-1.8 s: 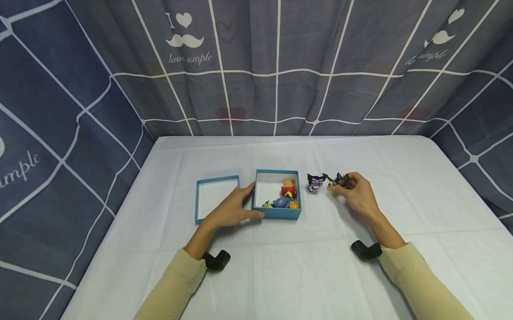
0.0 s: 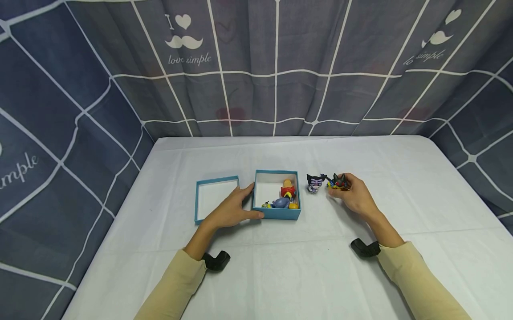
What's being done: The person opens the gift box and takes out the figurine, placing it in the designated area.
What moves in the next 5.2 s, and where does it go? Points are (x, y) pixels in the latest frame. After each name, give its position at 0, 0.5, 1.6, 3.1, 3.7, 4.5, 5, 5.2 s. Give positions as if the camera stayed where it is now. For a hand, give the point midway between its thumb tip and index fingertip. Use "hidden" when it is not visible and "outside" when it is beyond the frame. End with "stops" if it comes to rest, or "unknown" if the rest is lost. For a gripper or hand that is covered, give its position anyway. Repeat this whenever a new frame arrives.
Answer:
blue-purple figurine: (281, 203) (281, 203) (281, 203) (281, 203) (277, 198) (277, 198) (277, 191) (280, 187)
right hand: (333, 187) (342, 183) (308, 188) (279, 200) (272, 197) (272, 196) (273, 190) (275, 187)

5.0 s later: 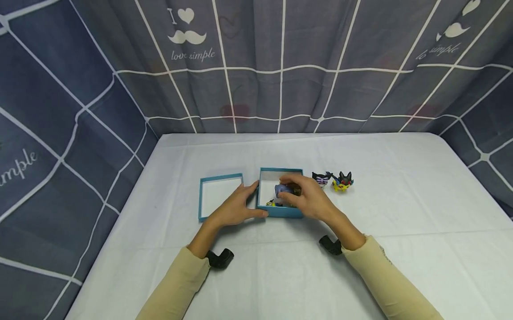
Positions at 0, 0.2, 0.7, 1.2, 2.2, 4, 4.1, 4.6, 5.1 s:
right hand: (278, 189) (279, 186) (282, 179) (281, 186) (275, 187) (270, 194) (270, 193) (271, 189) (276, 185)

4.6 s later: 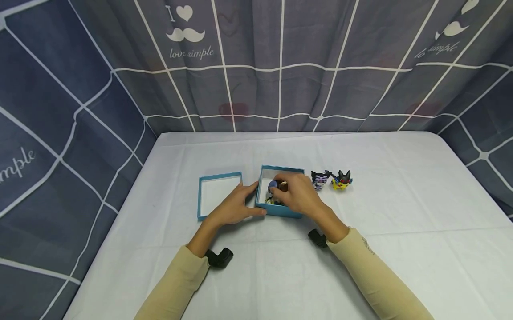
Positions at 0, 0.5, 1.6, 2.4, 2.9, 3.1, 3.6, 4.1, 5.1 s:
blue-purple figurine: (274, 187) (279, 184) (290, 183) (326, 185) (355, 183) (359, 182) (362, 184) (358, 184) (355, 185)
right hand: (270, 187) (275, 183) (286, 183) (330, 185) (355, 182) (361, 180) (364, 181) (359, 180) (355, 184)

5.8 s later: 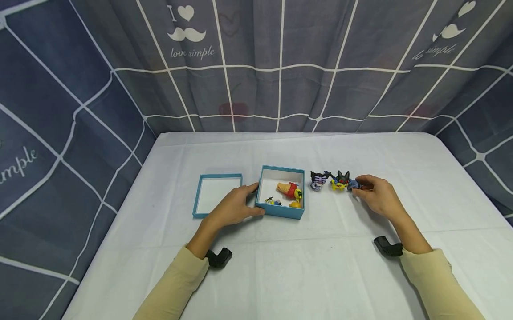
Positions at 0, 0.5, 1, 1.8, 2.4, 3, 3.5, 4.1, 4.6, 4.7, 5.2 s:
right hand: (355, 186) (356, 183) (366, 177) (313, 190) (279, 193) (268, 195) (265, 198) (269, 195) (270, 196) (270, 197) (266, 195)

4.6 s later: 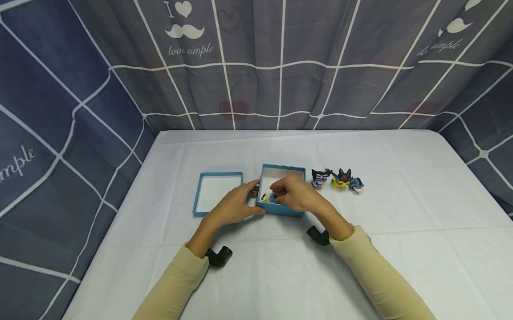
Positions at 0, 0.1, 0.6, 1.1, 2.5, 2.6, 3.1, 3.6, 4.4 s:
small white, yellow and blue figurine: (269, 198) (270, 198) (268, 198) (268, 196) (271, 193) (271, 191) (277, 183) (279, 181) (283, 182)
right hand: (271, 196) (271, 196) (267, 195) (266, 196) (269, 197) (270, 195) (272, 183) (273, 182) (280, 184)

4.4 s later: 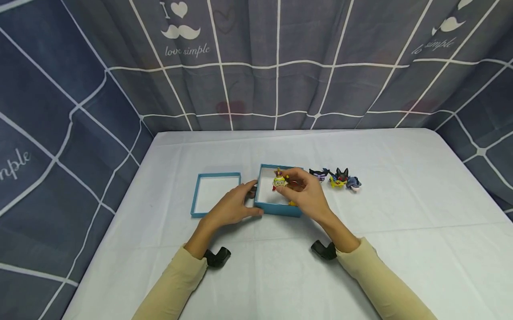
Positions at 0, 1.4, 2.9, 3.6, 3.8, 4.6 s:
small white, yellow and blue figurine: (280, 180) (318, 193) (319, 198) (319, 199) (319, 199) hidden
right hand: (278, 183) (318, 197) (319, 203) (319, 198) (320, 196) (300, 189)

